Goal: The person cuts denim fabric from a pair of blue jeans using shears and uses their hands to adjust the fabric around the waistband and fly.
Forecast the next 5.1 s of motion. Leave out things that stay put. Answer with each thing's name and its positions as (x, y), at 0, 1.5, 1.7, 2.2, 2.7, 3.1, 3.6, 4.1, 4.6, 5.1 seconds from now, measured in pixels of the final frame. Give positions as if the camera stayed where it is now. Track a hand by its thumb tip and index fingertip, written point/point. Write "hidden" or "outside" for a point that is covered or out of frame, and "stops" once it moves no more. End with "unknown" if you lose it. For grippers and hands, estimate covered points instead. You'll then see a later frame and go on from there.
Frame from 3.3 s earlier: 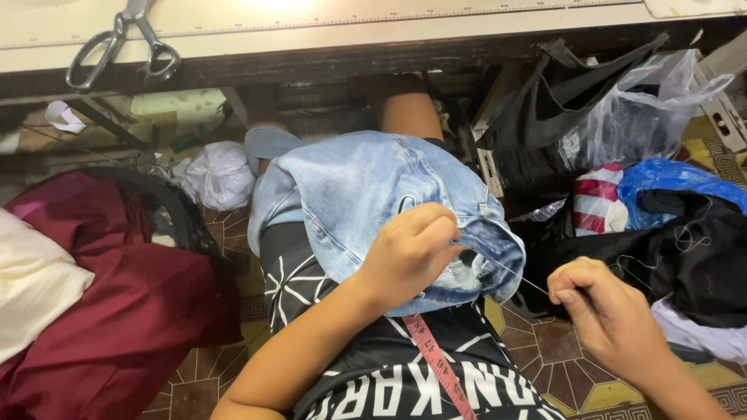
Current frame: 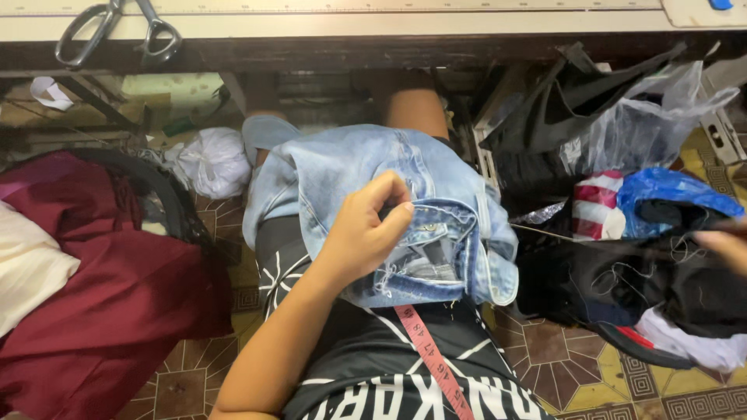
light blue denim jeans: (391, 216) (391, 213) (389, 210) (390, 210) (377, 212) (381, 210) (381, 200) (386, 203) stops
white thread: (584, 239) (538, 201) (553, 202) hidden hidden hidden hidden hidden hidden hidden
left hand: (406, 207)/(401, 212) (383, 210)/(377, 217) (401, 216)/(394, 220) (397, 206)/(375, 215) (412, 209)/(401, 223) (375, 180)/(369, 195) (426, 249)/(422, 251) (423, 214)/(413, 214) (461, 272)/(438, 242) (430, 244)/(424, 242)
right hand: (671, 236)/(667, 227) (620, 177)/(616, 195) (653, 179)/(629, 199) (597, 200)/(640, 219) (460, 299)/(460, 235) (460, 278)/(449, 245) (455, 234)/(447, 231) (482, 249)/(470, 235) (496, 209)/(477, 219) (487, 247)/(497, 223)

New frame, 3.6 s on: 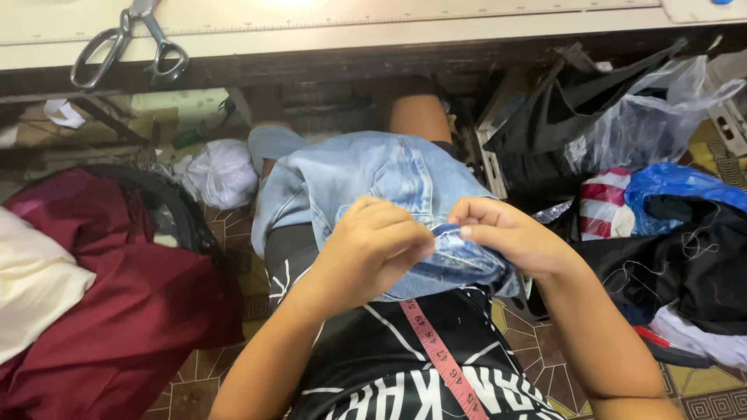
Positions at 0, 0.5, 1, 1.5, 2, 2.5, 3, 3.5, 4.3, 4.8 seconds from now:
left hand: (433, 247)/(428, 249) (428, 212)/(418, 212) (468, 268)/(444, 239) (436, 241)/(430, 239) (429, 250)/(422, 251) (415, 257)/(411, 255) (437, 263)/(410, 262) (437, 245)/(414, 259) (437, 256)/(426, 257) (437, 247)/(425, 251)
right hand: (461, 230)/(453, 227) (489, 244)/(476, 231) (502, 203)/(483, 215) (494, 243)/(503, 218) (487, 237)/(490, 235) (486, 223)/(478, 238) (470, 247)/(474, 235) (451, 243)/(456, 230) (454, 240)/(452, 245) (453, 240)/(444, 249)

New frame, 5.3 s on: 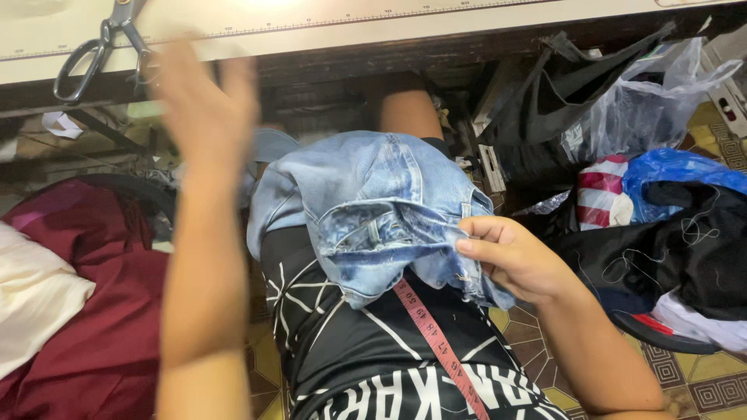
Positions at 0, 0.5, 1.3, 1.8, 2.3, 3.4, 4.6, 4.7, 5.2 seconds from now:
light blue denim jeans: (379, 210) (374, 204) (374, 208) (384, 203) (375, 205) (324, 176) (336, 183) (333, 183) (351, 180)
black tailor's shears: (114, 35) (129, 26) (201, 100) (92, 298) (62, 282) (328, 189) (341, 194) (341, 194) (309, 173)
left hand: (242, 62)/(199, 44) (97, 65)/(124, 39) (189, 102)/(203, 12) (28, 179)/(46, 200) (12, 265)/(26, 299) (337, 232)/(338, 232) (347, 237)/(347, 240) (352, 237)/(352, 236) (333, 216)/(334, 220)
right hand: (453, 246)/(452, 251) (450, 214)/(443, 213) (443, 227)/(451, 236) (447, 220)/(444, 228) (444, 222)/(442, 231) (377, 136)/(376, 135) (386, 150)/(378, 153) (383, 149)/(376, 154) (398, 153)/(389, 160)

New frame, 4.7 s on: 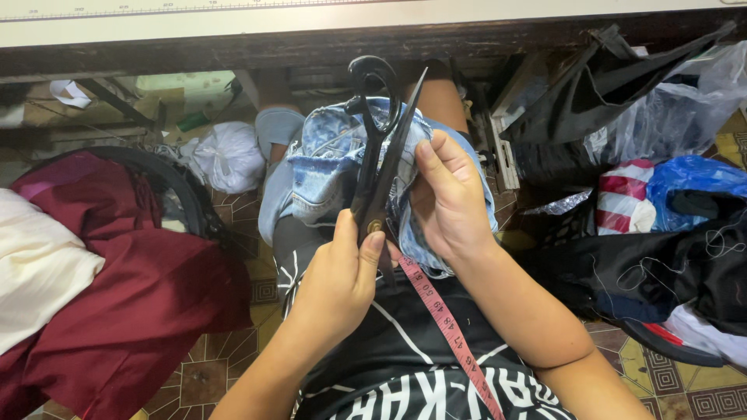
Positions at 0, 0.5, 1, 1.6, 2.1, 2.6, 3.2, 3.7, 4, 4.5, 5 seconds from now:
light blue denim jeans: (362, 177) (384, 176) (390, 181) (390, 188) (368, 179) (366, 180) (390, 177) (388, 173) (392, 177) (398, 176) (382, 180)
black tailor's shears: (378, 192) (349, 170) (353, 147) (372, 154) (405, 193) (404, 188) (358, 167) (355, 146) (358, 152) (356, 146) (389, 164)
left hand: (377, 234)/(375, 233) (361, 212)/(359, 215) (406, 198)/(373, 165) (401, 203)/(377, 170) (414, 236)/(405, 234) (410, 222)/(403, 221) (403, 199)/(373, 191) (395, 178)/(373, 155) (402, 187)/(378, 159) (403, 181)/(377, 152) (437, 210)/(403, 166)
right hand: (418, 144)/(409, 150) (437, 151)/(425, 157) (417, 168)/(420, 176) (407, 189)/(416, 191) (435, 143)/(435, 153) (439, 148)/(436, 153) (448, 157)/(446, 165) (459, 164)/(463, 171) (450, 177)/(451, 173) (447, 207)/(455, 214) (450, 199)/(456, 199)

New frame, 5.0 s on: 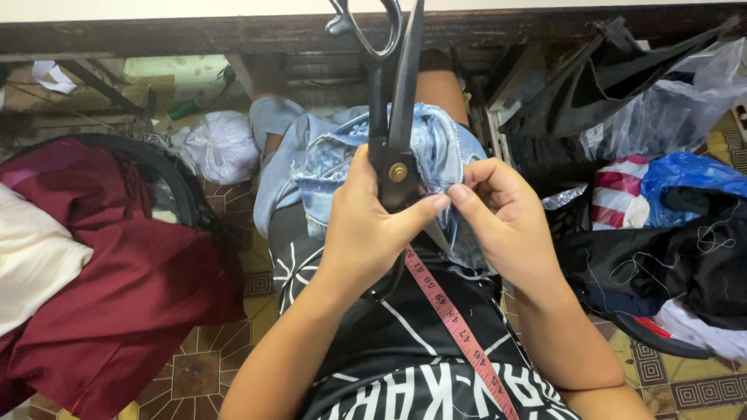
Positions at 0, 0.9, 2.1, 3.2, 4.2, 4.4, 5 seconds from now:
light blue denim jeans: (385, 169) (371, 168) (360, 161) (397, 172) (363, 165) stops
black tailor's shears: (393, 152) (385, 178) (423, 137) (384, 127) (408, 177) (409, 177) (392, 172)
left hand: (442, 200)/(407, 154) (401, 216)/(382, 207) (433, 176)/(403, 166) (416, 159)/(386, 141) (408, 229)/(382, 208) (408, 229)/(381, 201) (413, 197)/(393, 188)
right hand: (454, 189)/(460, 189) (443, 169)/(438, 173) (443, 159)/(443, 153) (449, 171)/(438, 165) (446, 150)/(444, 150) (447, 149)/(446, 149) (459, 161)/(451, 148)

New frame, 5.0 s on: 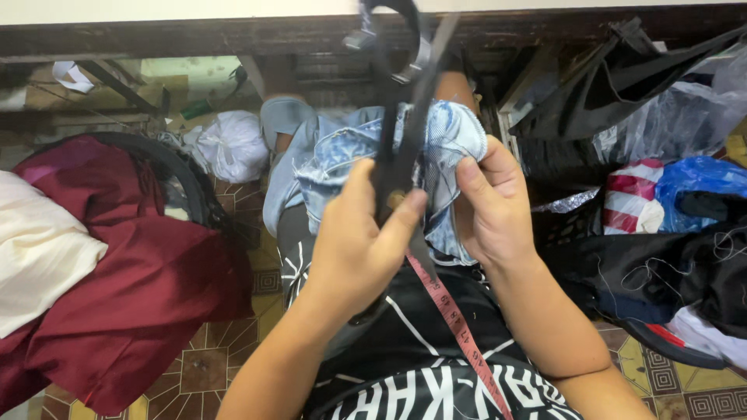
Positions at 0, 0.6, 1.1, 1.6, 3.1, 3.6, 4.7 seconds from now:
light blue denim jeans: (373, 163) (369, 164) (383, 170) (384, 176) (366, 166) (398, 167) (394, 171)
black tailor's shears: (399, 173) (424, 158) (392, 158) (401, 164) (412, 162) (369, 167) (371, 177)
left hand: (419, 197)/(400, 188) (426, 210)/(404, 197) (440, 192)/(409, 151) (433, 195)/(400, 179) (404, 217)/(384, 199) (415, 185)/(377, 171) (395, 203)/(372, 192)
right hand: (466, 163)/(458, 149) (460, 166)/(456, 159) (464, 187)/(444, 147) (453, 192)/(443, 185) (433, 168)/(426, 153) (439, 185)/(427, 162) (421, 201)/(430, 218)

